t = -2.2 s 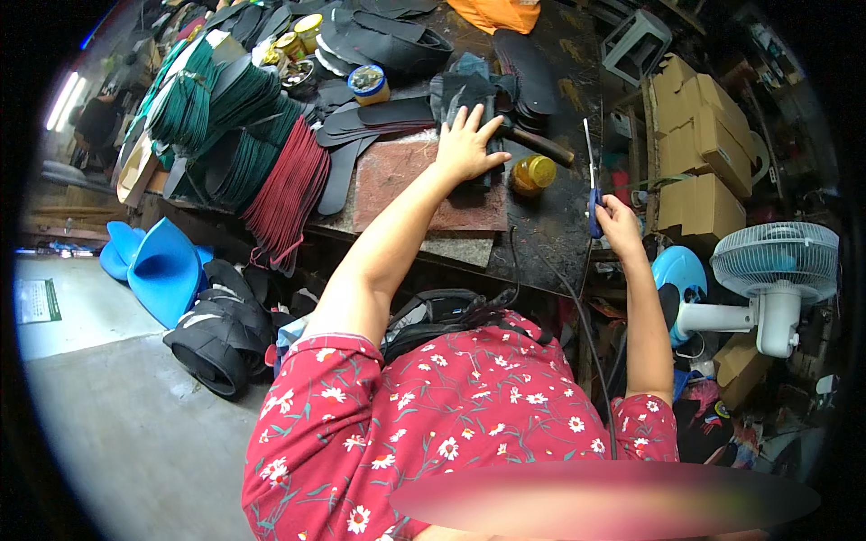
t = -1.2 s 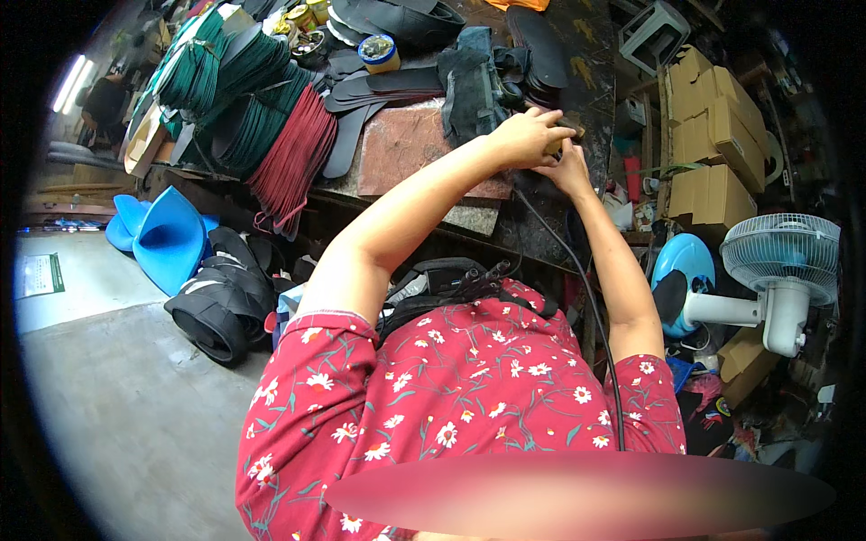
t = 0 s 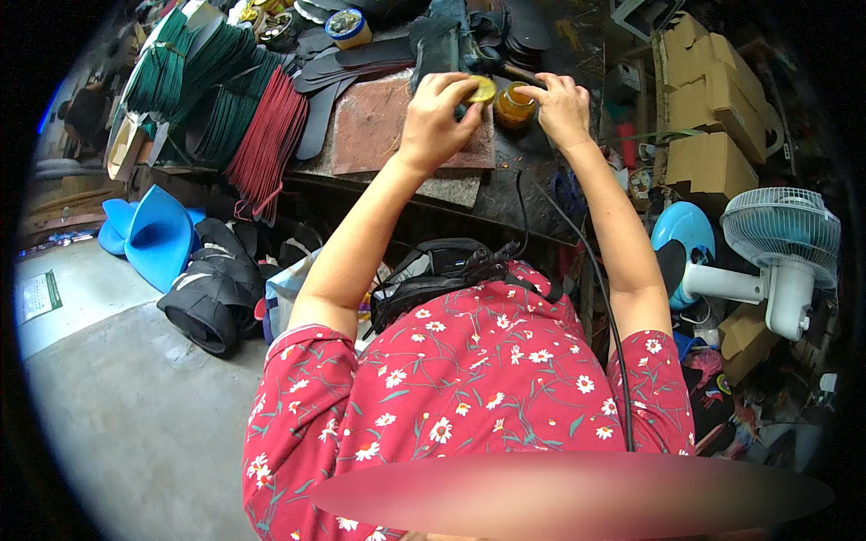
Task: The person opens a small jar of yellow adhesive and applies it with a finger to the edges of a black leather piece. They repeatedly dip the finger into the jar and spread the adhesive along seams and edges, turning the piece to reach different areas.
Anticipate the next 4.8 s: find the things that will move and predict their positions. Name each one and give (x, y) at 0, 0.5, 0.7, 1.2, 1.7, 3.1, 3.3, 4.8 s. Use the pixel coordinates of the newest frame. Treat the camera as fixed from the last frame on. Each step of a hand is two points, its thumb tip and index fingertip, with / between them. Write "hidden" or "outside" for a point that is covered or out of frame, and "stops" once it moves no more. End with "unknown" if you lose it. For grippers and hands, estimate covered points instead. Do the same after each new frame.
yellow jar lid: (480, 89) (433, 122) (441, 130) (440, 127) (428, 114) (381, 107) (384, 108) (384, 122)
left hand: (476, 106)/(475, 85) (430, 140)/(428, 119) (435, 145)/(436, 125) (436, 143)/(434, 124) (422, 126)/(423, 110) (389, 116)/(381, 104) (396, 120)/(382, 107) (527, 266)/(537, 257)
right hand: (544, 97)/(523, 87) (537, 94)/(524, 73) (535, 91)/(526, 68) (570, 164)/(565, 145) (530, 268)/(519, 260) (576, 195)/(650, 189) (549, 218)/(622, 190) (777, 102)/(780, 77)

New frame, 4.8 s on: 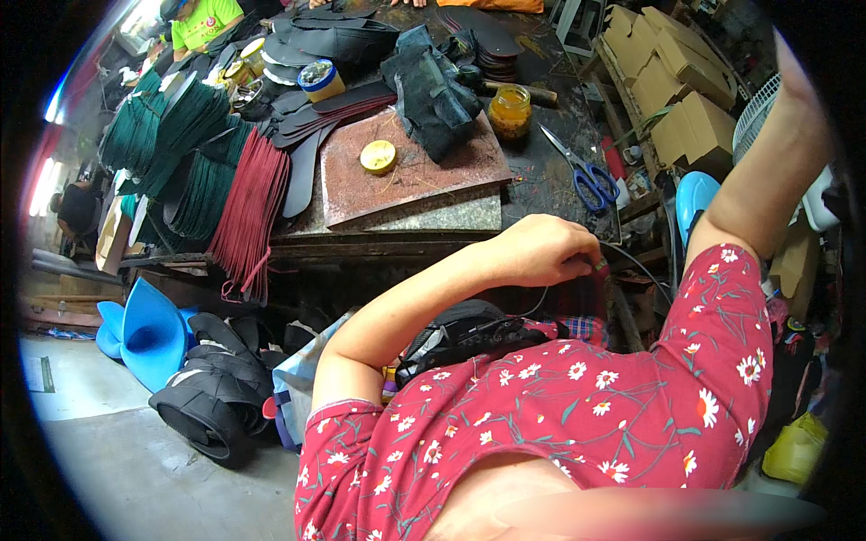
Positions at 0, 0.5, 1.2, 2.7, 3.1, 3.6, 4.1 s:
left hand: (583, 275)/(590, 262) (451, 152)/(435, 122) (450, 151)/(445, 132) (399, 395)/(390, 392) (411, 395)/(399, 398) (412, 388)/(403, 388) (383, 402)/(373, 392)

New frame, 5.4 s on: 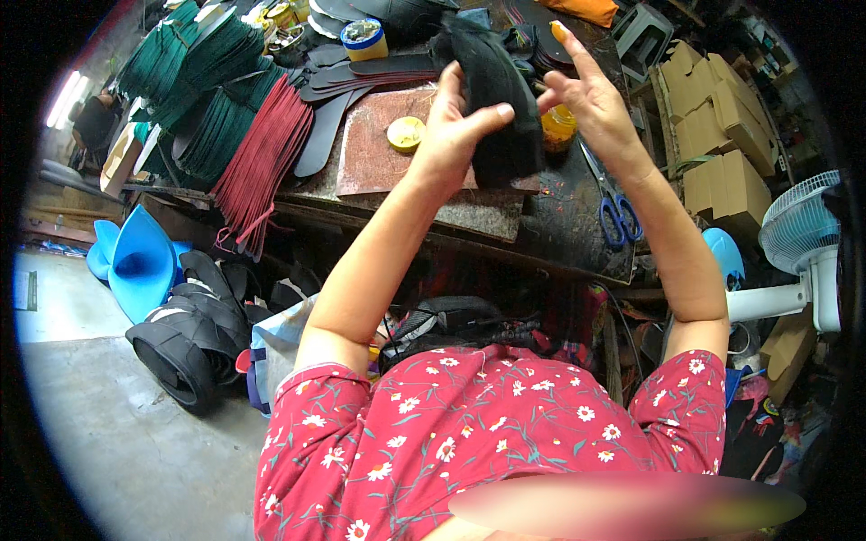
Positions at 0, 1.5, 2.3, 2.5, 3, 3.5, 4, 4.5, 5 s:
blue-handled scissors: (609, 199) (609, 199) (617, 171) (563, 185) (544, 177) (607, 210) (603, 238) stops
black leather piece: (497, 105) (488, 169) (479, 165) (479, 165) (478, 168) (484, 160) (498, 156) stops
left hand: (512, 112)/(485, 62) (473, 125)/(479, 116) (466, 117)/(461, 97) (464, 116)/(465, 101) (460, 123)/(463, 106) (479, 128)/(466, 90) (496, 115)/(502, 108) (488, 110)/(499, 103) (492, 110)/(503, 109)
right hand: (548, 78)/(552, 29) (599, 144)/(605, 89) (622, 220)/(652, 149) (589, 230)/(588, 143) (583, 214)/(570, 130) (609, 234)/(639, 174) (570, 145)/(543, 107) (540, 143)/(514, 102) (539, 147)/(510, 104)

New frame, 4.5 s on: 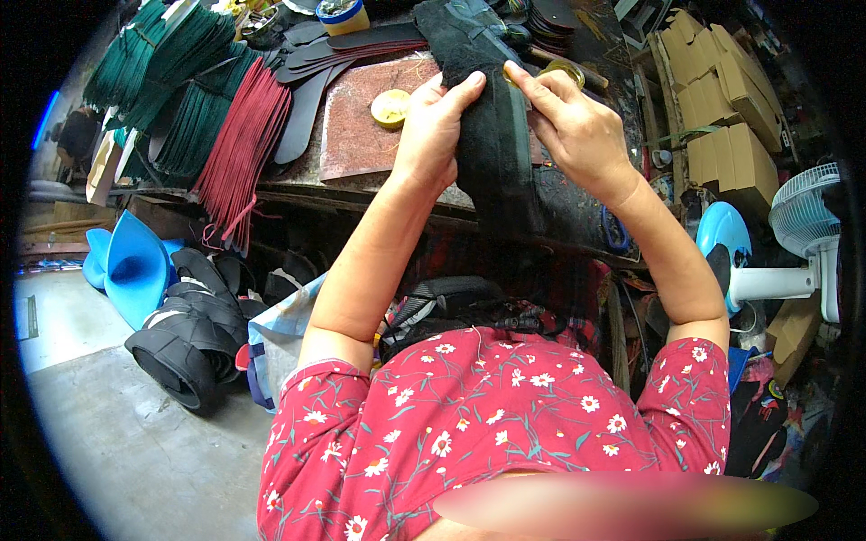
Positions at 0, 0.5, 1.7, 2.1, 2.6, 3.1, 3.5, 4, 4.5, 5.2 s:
black leather piece: (494, 128) (493, 133) (499, 125) (496, 124) (489, 119) (495, 133) (502, 118) (488, 108) (487, 109) (495, 105)
left hand: (478, 77)/(490, 69) (482, 76)/(495, 75) (479, 71)/(491, 66) (480, 72)/(491, 66) (477, 71)/(488, 61) (485, 73)/(495, 65) (473, 56)/(492, 53) (476, 72)/(484, 61) (477, 77)/(484, 64) (494, 64)/(496, 55)
right hand: (537, 111)/(507, 67) (536, 115)/(502, 70) (565, 149)/(510, 103) (538, 184)/(512, 121) (590, 144)/(529, 86) (584, 110)/(531, 63) (543, 137)/(528, 95) (578, 125)/(565, 97) (599, 67)/(576, 63) (570, 100)/(525, 77)

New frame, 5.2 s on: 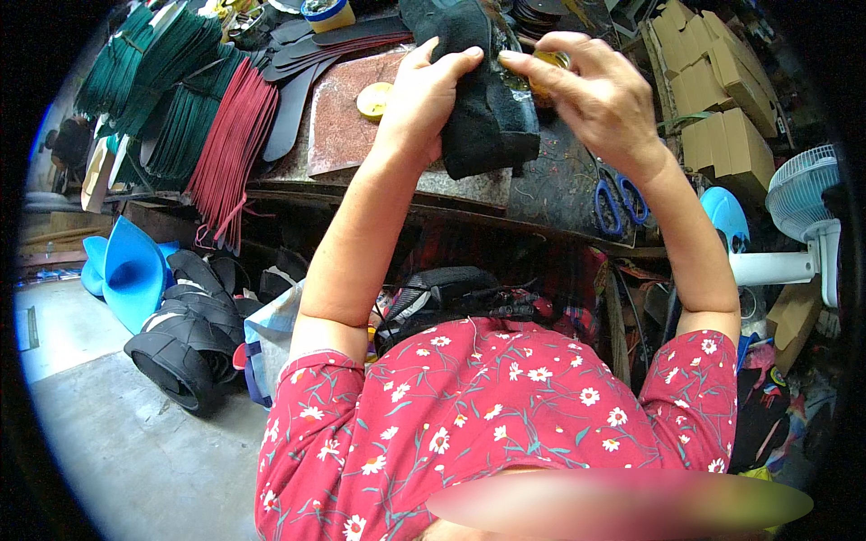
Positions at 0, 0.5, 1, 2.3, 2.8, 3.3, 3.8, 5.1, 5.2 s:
black leather piece: (482, 92) (485, 59) (470, 69) (467, 93) (499, 95) (503, 93) (486, 96) (494, 101) (494, 101)
left hand: (479, 50)/(481, 42) (427, 17)/(484, 23) (451, 32)/(463, 29) (468, 52)/(469, 40) (474, 27)/(482, 27) (477, 33)/(494, 28) (469, 43)/(487, 39) (486, 52)/(501, 48) (488, 52)/(503, 49)
right hand: (557, 84)/(510, 62) (535, 99)/(523, 62) (535, 128)/(498, 70) (586, 58)/(562, 55) (567, 93)/(520, 47) (544, 112)/(526, 77) (557, 144)/(524, 80) (549, 97)/(534, 40) (547, 100)/(532, 41)

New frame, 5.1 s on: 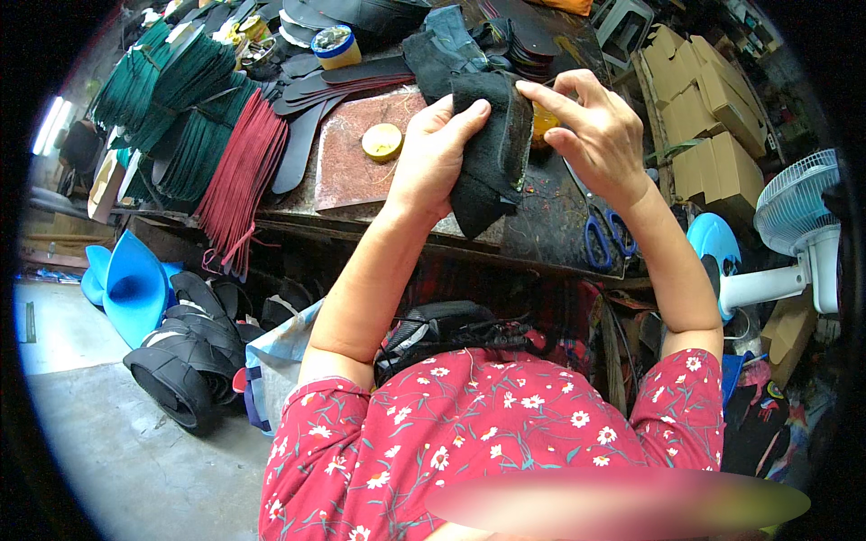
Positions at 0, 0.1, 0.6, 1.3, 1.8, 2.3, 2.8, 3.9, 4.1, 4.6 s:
black leather piece: (490, 146) (490, 146) (490, 142) (485, 143) (490, 143) (488, 147) (487, 143) (510, 85) (513, 98) (517, 105)
left hand: (483, 99)/(497, 95) (485, 100)/(499, 95) (479, 94)/(492, 89) (477, 123)/(485, 94) (480, 119)/(485, 87) (482, 129)/(491, 97) (481, 112)/(493, 92) (440, 63)/(407, 50) (431, 56)/(420, 51) (459, 76)/(453, 71)
right hand: (540, 143)/(527, 87) (538, 146)/(525, 87) (530, 234)/(507, 151) (581, 99)/(556, 90) (554, 116)/(509, 97) (565, 97)/(518, 85) (560, 116)/(504, 116) (571, 48)/outside (559, 98)/outside (589, 78)/(609, 8)

